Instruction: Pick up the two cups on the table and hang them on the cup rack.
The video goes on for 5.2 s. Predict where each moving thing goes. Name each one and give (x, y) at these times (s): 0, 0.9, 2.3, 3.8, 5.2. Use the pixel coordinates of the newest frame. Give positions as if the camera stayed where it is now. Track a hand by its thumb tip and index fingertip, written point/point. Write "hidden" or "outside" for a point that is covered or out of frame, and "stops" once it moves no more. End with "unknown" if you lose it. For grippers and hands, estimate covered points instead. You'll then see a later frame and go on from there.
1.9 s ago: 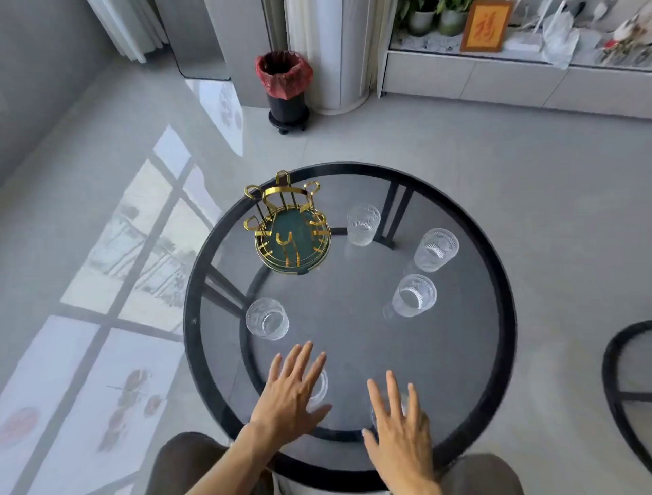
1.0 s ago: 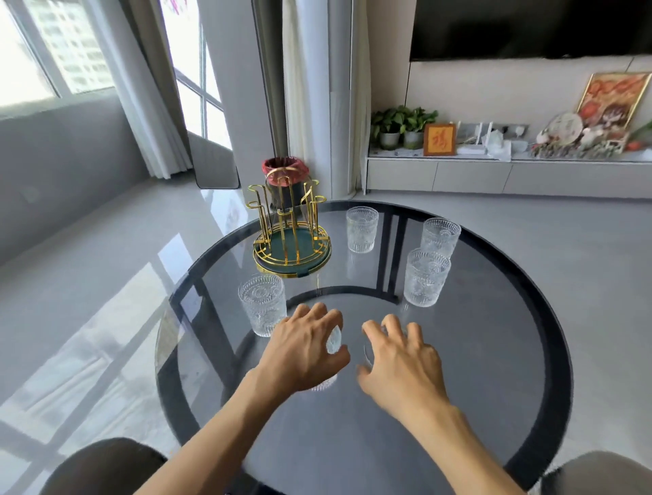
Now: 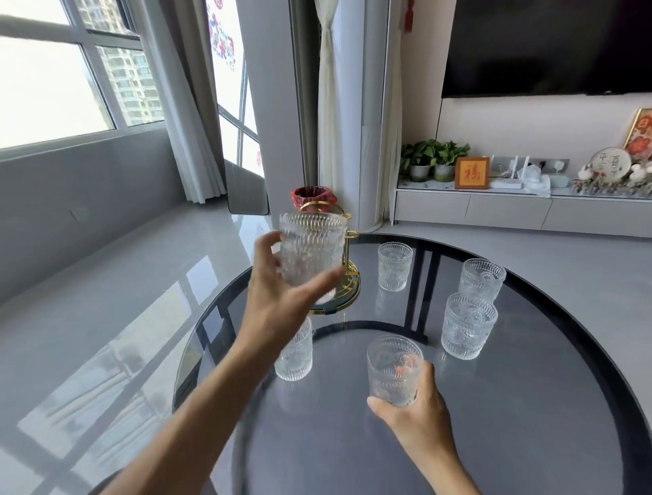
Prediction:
clear ribbed glass cup: (312, 253) (319, 256) (304, 270) stops
clear ribbed glass cup: (394, 371) (396, 362) (350, 230) (340, 256) (340, 256)
clear ribbed glass cup: (294, 352) (294, 352) (294, 352) (318, 309) (355, 207)
left hand: (344, 275)/(299, 234) (330, 267)/(318, 226) (310, 224)/(315, 199) (327, 330)/(314, 274) (316, 227)/(322, 202)
right hand: (371, 407)/(404, 370) (366, 404)/(402, 357) (345, 238)/(364, 209) (344, 296)/(343, 306) (352, 205)/(355, 184)

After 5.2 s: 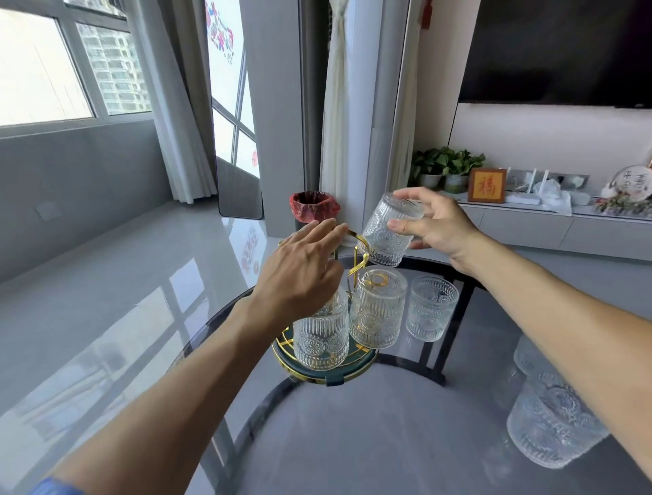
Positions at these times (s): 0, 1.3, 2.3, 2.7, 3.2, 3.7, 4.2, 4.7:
clear ribbed glass cup: (389, 231) (373, 256) stops
clear ribbed glass cup: (555, 421) (568, 435) (381, 338) (289, 316) (242, 257) (271, 282) (273, 298) (277, 301)
left hand: (334, 259)/(342, 221) (443, 363)/(425, 292) (327, 367)/(337, 350) (252, 308)/(266, 295) (250, 245)/(219, 225) (292, 280)/(256, 254) (294, 301)/(261, 269) (508, 378)/(488, 286)
right hand: (384, 226)/(388, 198) (526, 400)/(516, 349) (414, 343)/(402, 308) (304, 318)/(309, 297) (333, 251)/(333, 230) (346, 250)/(333, 237) (366, 267)/(330, 226) (520, 361)/(519, 310)

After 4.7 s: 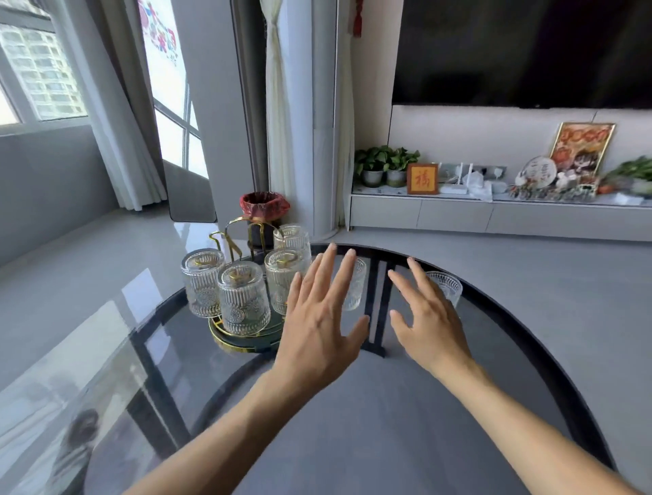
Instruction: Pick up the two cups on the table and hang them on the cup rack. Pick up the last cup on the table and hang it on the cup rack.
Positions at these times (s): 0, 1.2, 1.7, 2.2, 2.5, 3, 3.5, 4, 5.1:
clear ribbed glass cup: (443, 290) (370, 271) (181, 202) (183, 204) (189, 214) (211, 239) stops
left hand: (367, 315)/(348, 249) (381, 304)/(334, 238) (193, 207)/(140, 170) (197, 207)/(161, 173) (204, 220)/(172, 187) (226, 249)/(208, 221) (222, 248)/(208, 225) (244, 293)/(236, 246) (374, 282)/(345, 254)
right hand: (394, 309)/(393, 270) (374, 253)/(396, 242) (271, 223)/(270, 226) (242, 232)/(250, 211) (240, 238)/(252, 217) (239, 236)/(250, 217) (239, 239)/(251, 216) (286, 266)/(297, 232) (398, 319)/(413, 291)

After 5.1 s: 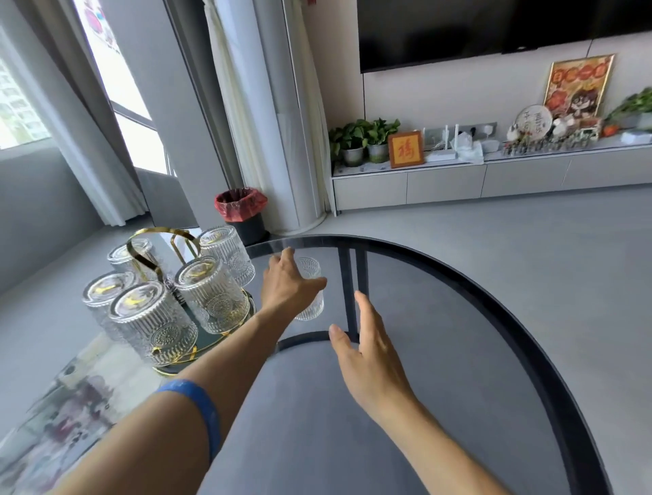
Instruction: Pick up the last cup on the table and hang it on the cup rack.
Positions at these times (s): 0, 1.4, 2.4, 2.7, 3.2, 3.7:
clear ribbed glass cup: (307, 288) (104, 204) (170, 244) (171, 254) stops
left hand: (324, 280)/(292, 252) (111, 258)/(107, 222) (119, 272)/(124, 233) (112, 259)/(131, 238) (152, 261)/(146, 237) (114, 300)/(118, 262)
right hand: (335, 327)/(356, 289) (79, 184)/(137, 159) (165, 254)/(167, 231) (157, 234)/(174, 238) (199, 253)/(208, 237) (178, 306)/(183, 273)

